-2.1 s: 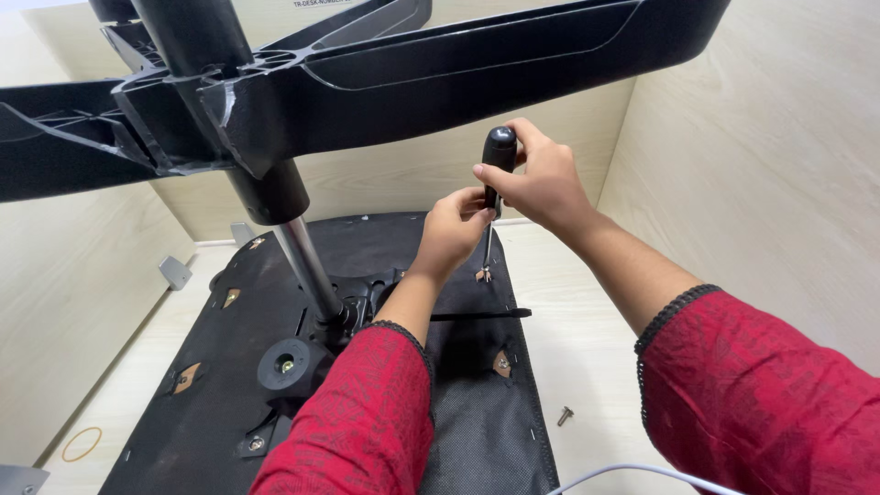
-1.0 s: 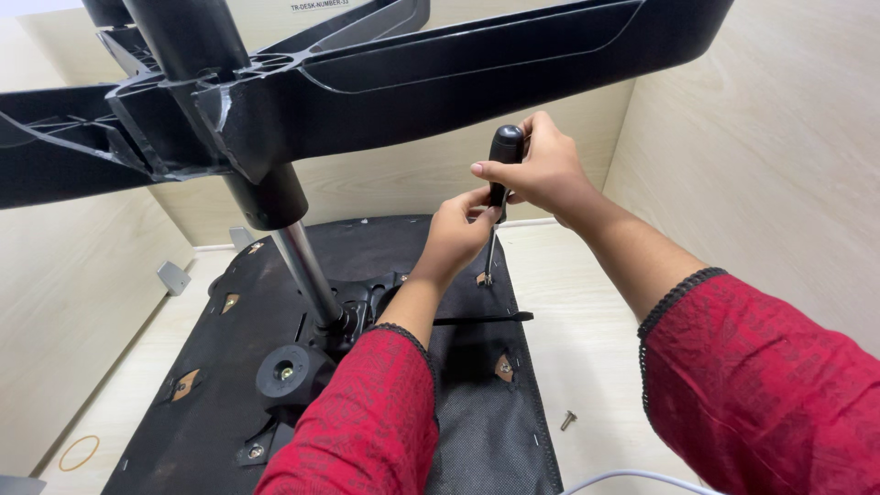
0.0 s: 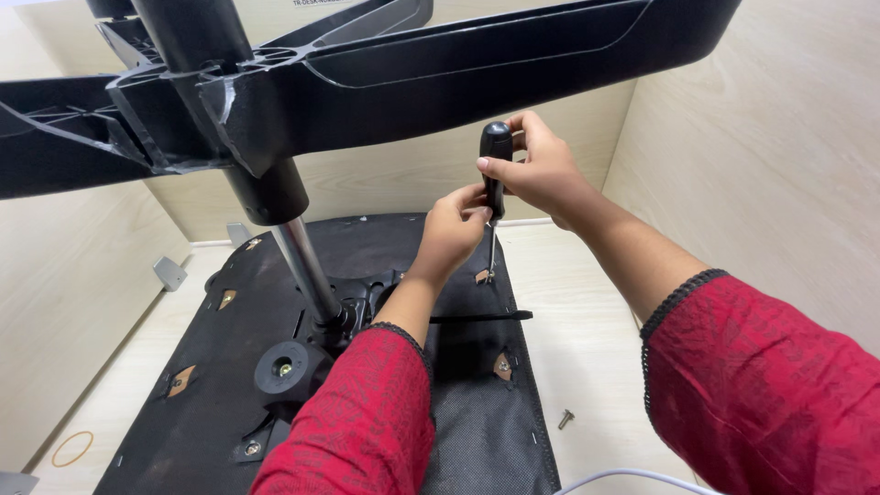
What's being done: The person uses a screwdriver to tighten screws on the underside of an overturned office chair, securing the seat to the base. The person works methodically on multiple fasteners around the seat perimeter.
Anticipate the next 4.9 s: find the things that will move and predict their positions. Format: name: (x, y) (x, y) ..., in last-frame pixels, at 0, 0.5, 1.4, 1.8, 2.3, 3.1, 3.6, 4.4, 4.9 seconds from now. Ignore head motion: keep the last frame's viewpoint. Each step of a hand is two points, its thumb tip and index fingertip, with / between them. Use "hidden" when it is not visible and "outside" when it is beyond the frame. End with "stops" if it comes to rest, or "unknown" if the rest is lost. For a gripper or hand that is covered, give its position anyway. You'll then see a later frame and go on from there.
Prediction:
black-handled screwdriver: (495, 193) (493, 195) (493, 206) (509, 199) (532, 187) (551, 180) (552, 180) (544, 199) (547, 199)
left hand: (488, 207)/(493, 182) (492, 216)/(495, 193) (494, 217)/(494, 194) (465, 220)/(470, 215) (492, 293)/(496, 269) (488, 275)/(491, 270) (490, 278)/(491, 261) (486, 280)/(486, 270) (488, 281)/(486, 270)
right hand: (482, 163)/(499, 137) (474, 168)/(500, 139) (484, 182)/(495, 142) (500, 165)/(513, 144) (527, 144)/(544, 131) (559, 132)/(571, 128) (559, 134)/(573, 126) (551, 160)/(570, 151) (563, 158)/(577, 151)

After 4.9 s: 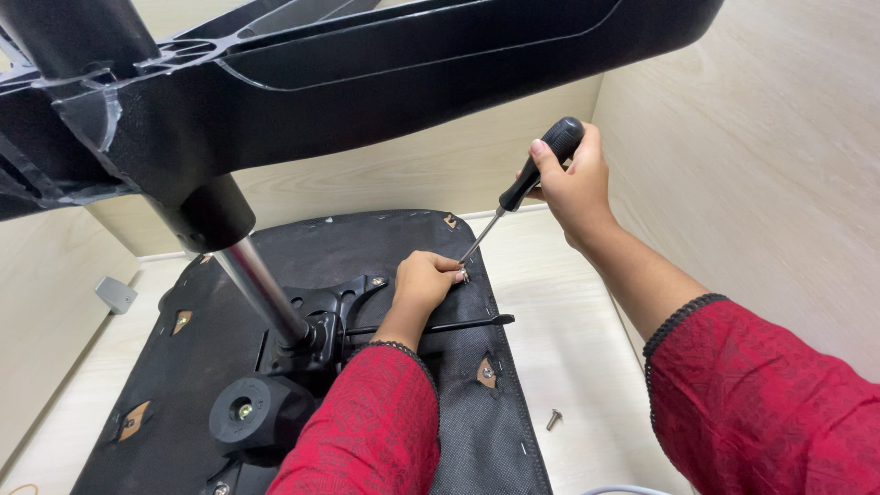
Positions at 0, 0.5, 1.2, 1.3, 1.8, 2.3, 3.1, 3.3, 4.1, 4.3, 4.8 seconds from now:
black-handled screwdriver: (520, 188) (514, 190) (512, 191) (511, 195) (518, 197) (515, 201) (511, 201) (509, 201) (471, 190) stops
right hand: (535, 143)/(550, 134) (522, 149)/(540, 131) (532, 158)/(542, 126) (529, 160)/(539, 130) (538, 168)/(551, 133) (532, 173)/(543, 136) (526, 171)/(539, 136) (522, 171)/(538, 136) (448, 168)/(472, 125) (442, 171)/(465, 131) (454, 166)/(475, 120)

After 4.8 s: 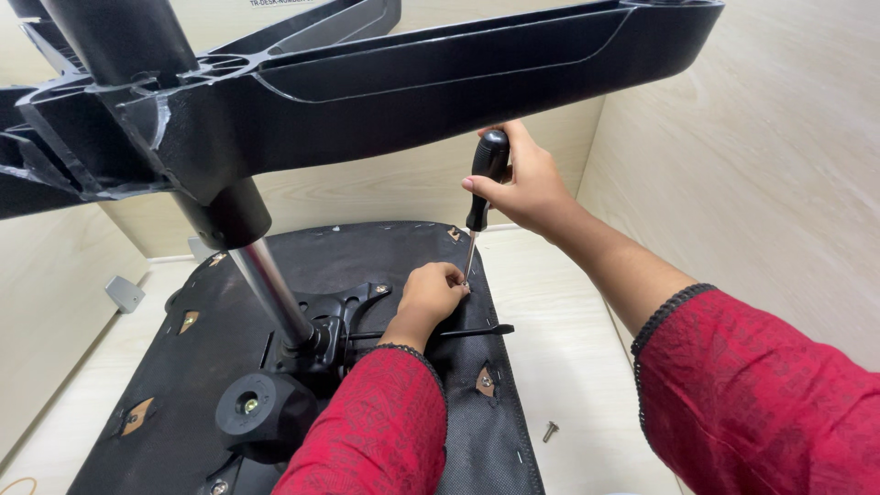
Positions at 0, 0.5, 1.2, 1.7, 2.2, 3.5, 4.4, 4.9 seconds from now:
left hand: (465, 291)/(459, 284) (477, 223)/(473, 205) (480, 213)/(484, 190) (474, 211)/(482, 195) (471, 210)/(474, 188) (472, 213)/(471, 192) (451, 230)/(457, 213) (466, 286)/(468, 267)
right hand: (464, 182)/(486, 139) (453, 188)/(467, 143) (452, 182)/(466, 152) (452, 182)/(468, 150) (461, 182)/(465, 158) (469, 188)/(483, 147) (465, 186)/(468, 140) (471, 184)/(473, 140)

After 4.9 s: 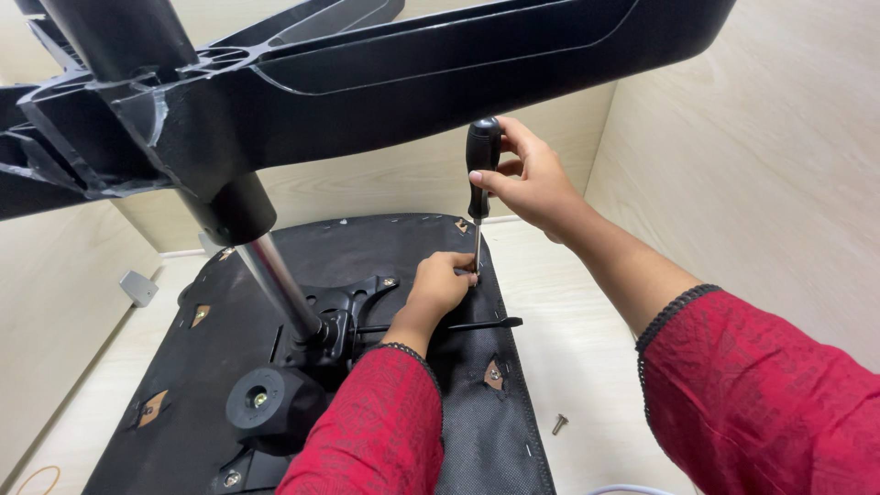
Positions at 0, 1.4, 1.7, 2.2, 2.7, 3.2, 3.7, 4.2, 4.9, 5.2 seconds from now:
right hand: (475, 177)/(477, 131) (457, 175)/(479, 132) (470, 169)/(475, 119) (477, 172)/(478, 117) (470, 178)/(473, 116) (465, 176)/(474, 112) (466, 183)/(468, 120) (465, 185)/(469, 123) (462, 177)/(485, 128) (462, 173)/(474, 106)

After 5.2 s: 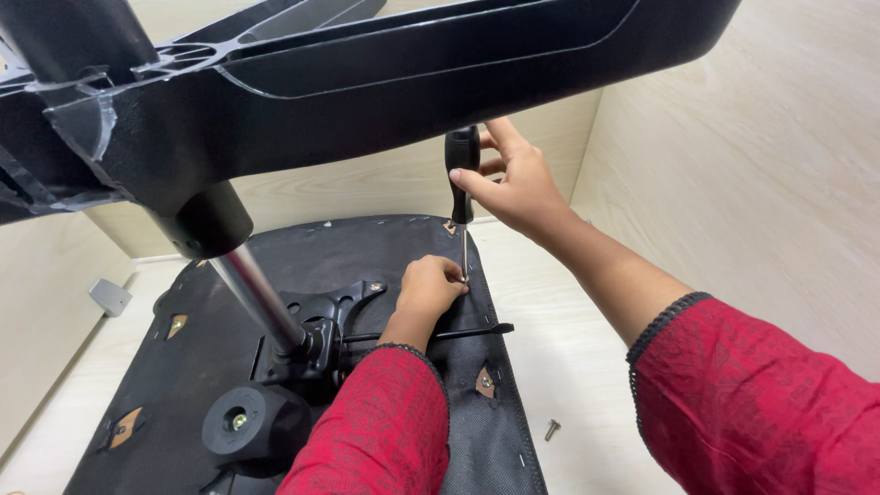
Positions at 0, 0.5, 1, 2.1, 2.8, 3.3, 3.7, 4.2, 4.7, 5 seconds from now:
black-handled screwdriver: (462, 199) (465, 200) (468, 199) (469, 197) (474, 195) (470, 197) (481, 196) (471, 199) stops
right hand: (451, 174)/(463, 104) (436, 184)/(457, 112) (450, 179)/(466, 112) (455, 181)/(482, 110) (467, 172)/(488, 123) (463, 179)/(485, 126) (482, 174)/(510, 121) (466, 176)/(487, 126) stops

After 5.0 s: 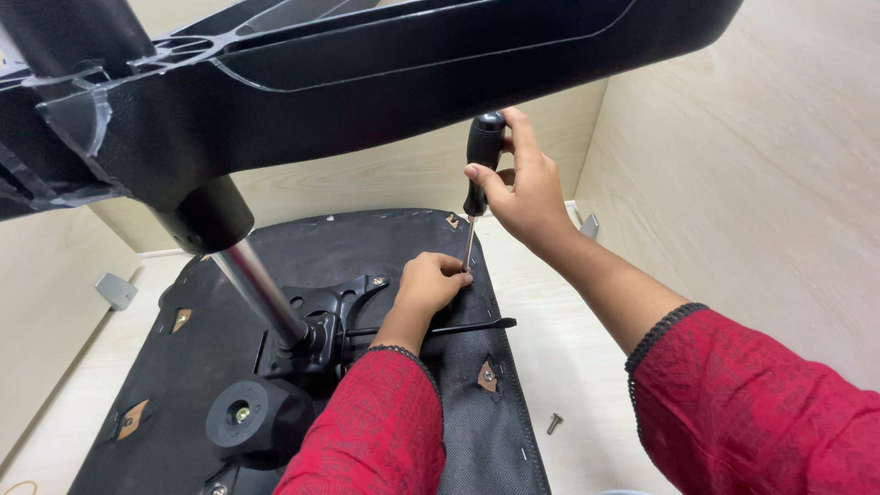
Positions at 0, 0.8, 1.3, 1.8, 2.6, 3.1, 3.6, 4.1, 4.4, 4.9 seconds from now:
black-handled screwdriver: (476, 191) (478, 192) (469, 193) (479, 188) (480, 189) (484, 190) (503, 179) (517, 176) (552, 181) (587, 253)
small metal screw: (466, 275) (469, 276) (470, 276) (466, 277) (465, 275) (467, 276) (465, 274) (463, 268) (465, 253) hidden
left hand: (468, 279)/(463, 270) (472, 280)/(461, 273) (472, 282)/(462, 272) (466, 289)/(462, 266) (464, 278)/(466, 261) (468, 281)/(461, 274) (468, 284)/(464, 261) (466, 266)/(464, 260) (472, 258)/(468, 235) (525, 367)/(533, 364)
right hand: (467, 168)/(493, 114) (474, 166)/(497, 111) (453, 171)/(480, 100) (475, 163)/(496, 106) (477, 163)/(497, 106) (482, 163)/(504, 104) (507, 147)/(543, 90) (523, 149)/(565, 90) (553, 163)/(614, 98) (580, 237)/(628, 200)

